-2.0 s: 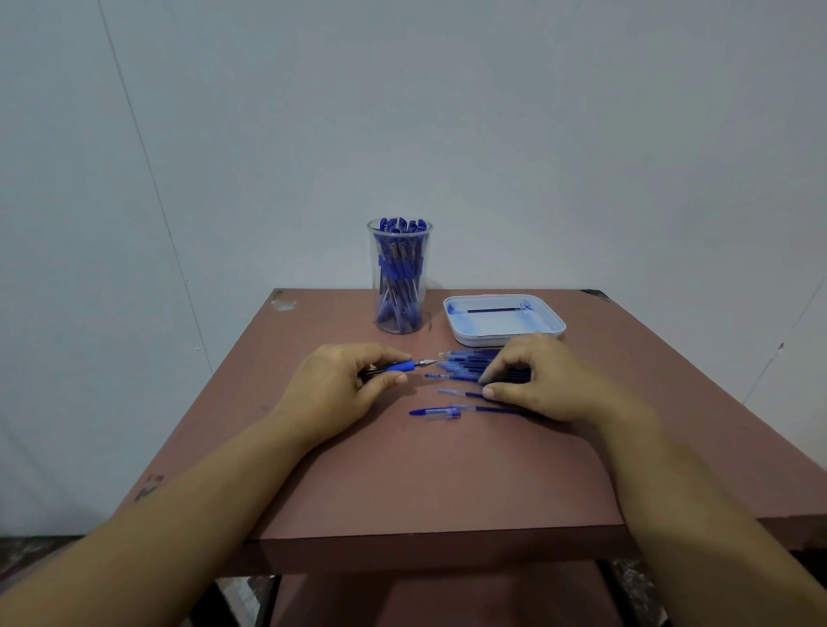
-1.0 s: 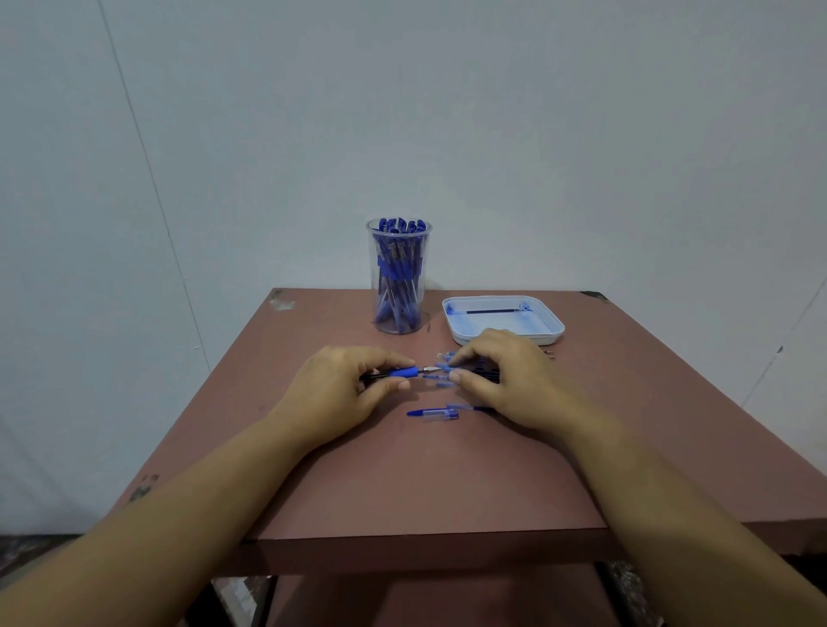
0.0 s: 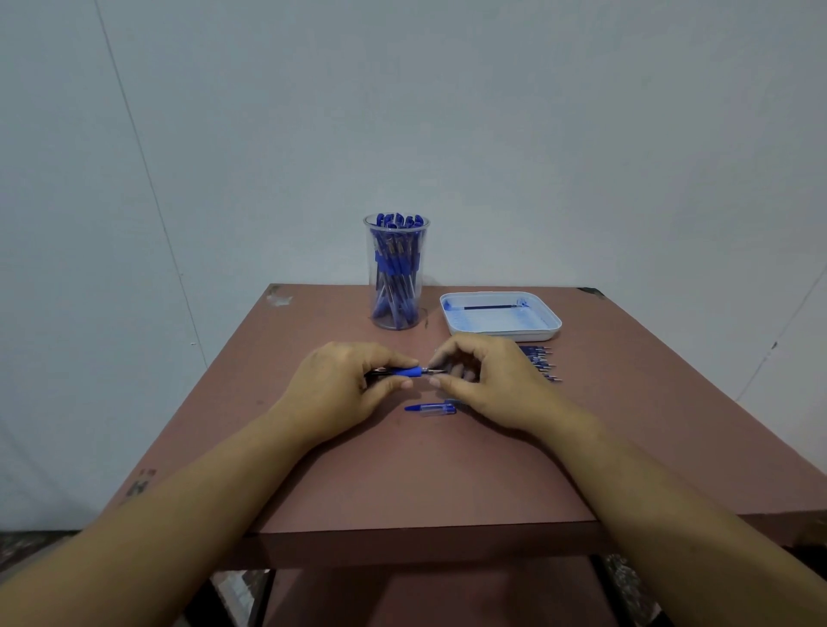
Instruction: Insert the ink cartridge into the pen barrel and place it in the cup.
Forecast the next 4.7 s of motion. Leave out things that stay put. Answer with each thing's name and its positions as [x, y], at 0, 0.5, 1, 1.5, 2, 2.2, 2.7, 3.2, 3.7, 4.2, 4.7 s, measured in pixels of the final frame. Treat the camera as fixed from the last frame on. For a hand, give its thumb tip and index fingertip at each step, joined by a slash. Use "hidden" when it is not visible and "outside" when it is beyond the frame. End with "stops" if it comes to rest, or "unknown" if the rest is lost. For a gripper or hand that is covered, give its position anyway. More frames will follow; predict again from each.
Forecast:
pen barrel with blue grip: [393, 372] [393, 372] [394, 370] [393, 366] [379, 362] [378, 364] [383, 366] [388, 370] [381, 366] [379, 363] [376, 357]
small metal pen tip cone: [434, 371] [429, 370] [432, 367] [436, 361] [441, 387] stops
blue ink cartridge: hidden hidden hidden hidden [418, 359] [418, 360] [428, 364] [435, 368] [460, 363] [479, 366] hidden
left hand: [409, 379]/[417, 360] [410, 378]/[418, 361] [408, 374]/[419, 364] [408, 366]/[414, 359] [392, 367]/[398, 352] [393, 369]/[400, 354] [402, 372]/[408, 356] [404, 374]/[411, 358] [397, 371]/[402, 355] [392, 369]/[398, 353] [389, 362]/[395, 346]
right hand: [431, 379]/[431, 367] [425, 365]/[424, 372] [432, 374]/[427, 362] [433, 367]/[428, 358] [447, 386]/[430, 389] [453, 369]/[433, 369] [447, 363]/[441, 362] [438, 373]/[424, 357] [460, 368]/[442, 357] [472, 370]/[457, 362] [480, 320]/[472, 315]

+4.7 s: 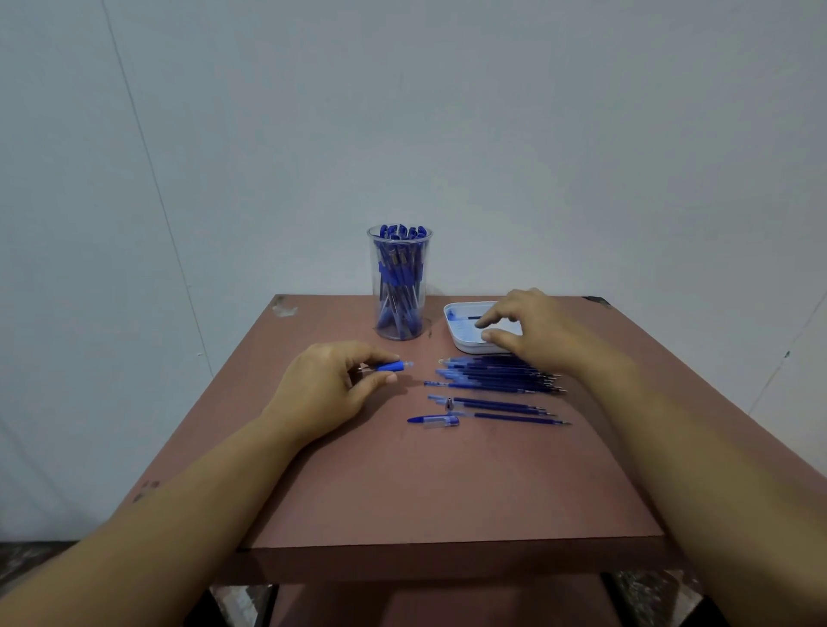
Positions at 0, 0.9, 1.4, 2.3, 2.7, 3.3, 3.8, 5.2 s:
small metal pen tip cone: [450, 403] [450, 403] [450, 403] [450, 403] [450, 403] [450, 403] [450, 403] [431, 368]
blue ink cartridge: [481, 317] [488, 320] [465, 338] [450, 365] [433, 361] [418, 370] [418, 366] hidden
left hand: [392, 373]/[397, 357] [394, 363]/[400, 349] [395, 364]/[400, 349] [396, 375]/[401, 359] [400, 373]/[403, 356] [404, 377]/[409, 362] [402, 374]/[407, 358] [409, 375]/[416, 359]
right hand: [484, 330]/[475, 325] [494, 321]/[491, 326] [470, 344]/[457, 342] [460, 368]/[441, 364] [460, 366]/[454, 354] [441, 373]/[426, 365] [448, 389]/[437, 378] [433, 374]/[430, 365]

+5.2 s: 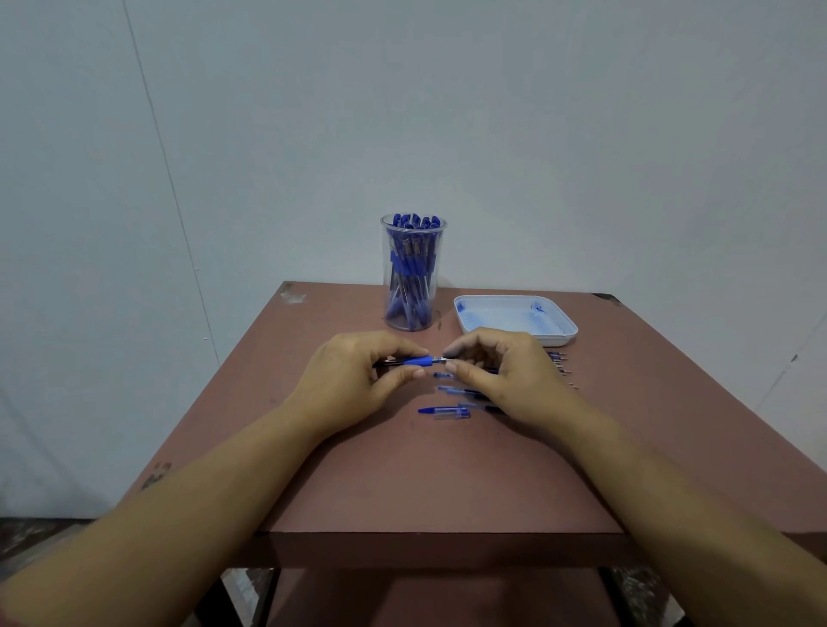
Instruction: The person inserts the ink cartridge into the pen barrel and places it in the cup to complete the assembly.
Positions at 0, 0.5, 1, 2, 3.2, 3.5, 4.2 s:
pen barrel with blue grip: [403, 362] [406, 364] [404, 363] [388, 356] [484, 201] [446, 207] hidden
blue and clear pen cap: [445, 411] [445, 411] [445, 411] [458, 359] [533, 192] [486, 182] hidden
small metal pen tip cone: [445, 359] [447, 361] [446, 362] [429, 352] hidden hidden hidden
left hand: [422, 365]/[428, 350] [424, 367]/[429, 351] [426, 368]/[430, 349] [399, 363]/[411, 348] [396, 280]/[377, 222] [405, 264]/[390, 213] [406, 266]/[393, 213]
right hand: [445, 365]/[443, 357] [440, 370]/[441, 360] [439, 371]/[439, 354] [458, 370]/[457, 363] [511, 192]/[547, 177] [468, 190]/[478, 181] [421, 225]/[420, 200]

